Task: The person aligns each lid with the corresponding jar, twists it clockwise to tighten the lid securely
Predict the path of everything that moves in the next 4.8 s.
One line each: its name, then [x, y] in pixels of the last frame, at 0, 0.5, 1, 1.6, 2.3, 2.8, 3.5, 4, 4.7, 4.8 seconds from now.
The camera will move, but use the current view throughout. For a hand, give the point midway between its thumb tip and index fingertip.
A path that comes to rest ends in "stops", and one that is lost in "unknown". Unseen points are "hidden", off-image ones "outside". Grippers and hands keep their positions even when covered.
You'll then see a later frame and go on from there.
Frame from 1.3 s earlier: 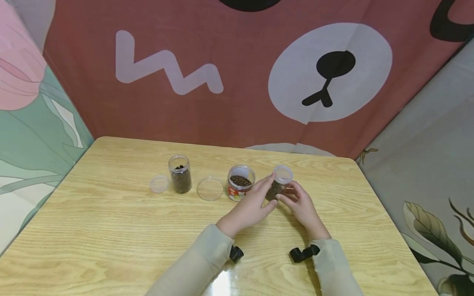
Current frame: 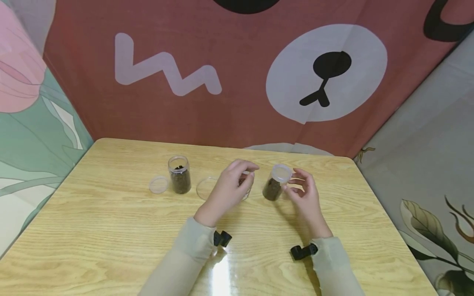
left hand: [258, 171] [236, 158] [227, 162] [222, 173] [223, 183] [223, 186] [221, 187] [221, 187] [219, 183] [218, 182]
right hand: [291, 178] [295, 175] [277, 181] [261, 188] [254, 194] [253, 189] [246, 183] stops

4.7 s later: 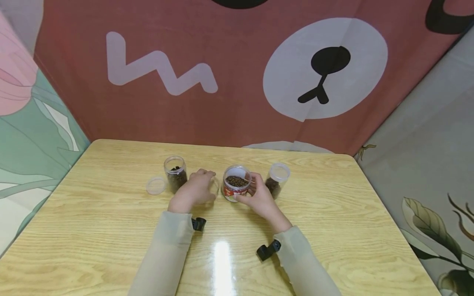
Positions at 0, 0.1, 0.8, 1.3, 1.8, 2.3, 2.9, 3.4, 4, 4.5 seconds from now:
large clear round lid: [209, 187] [209, 185] [210, 174] [212, 162] [212, 162] [216, 161] [221, 166] [229, 174] [232, 176] [232, 178]
left hand: [217, 183] [216, 182] [219, 173] [222, 159] [221, 157] [217, 166] [227, 170] [233, 179] [235, 182] [236, 184]

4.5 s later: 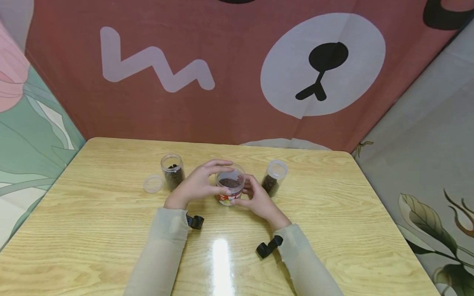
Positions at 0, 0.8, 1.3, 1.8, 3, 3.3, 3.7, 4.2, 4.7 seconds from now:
left hand: [234, 182] [235, 186] [235, 187] [237, 186] [237, 186] [238, 186] [240, 185] [241, 186] [245, 180]

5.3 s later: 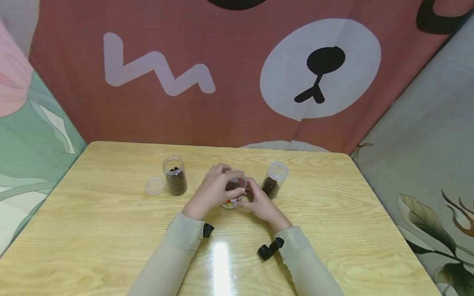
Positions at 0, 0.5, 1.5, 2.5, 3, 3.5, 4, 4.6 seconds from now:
left hand: [246, 182] [235, 182] [240, 176] [236, 181] stops

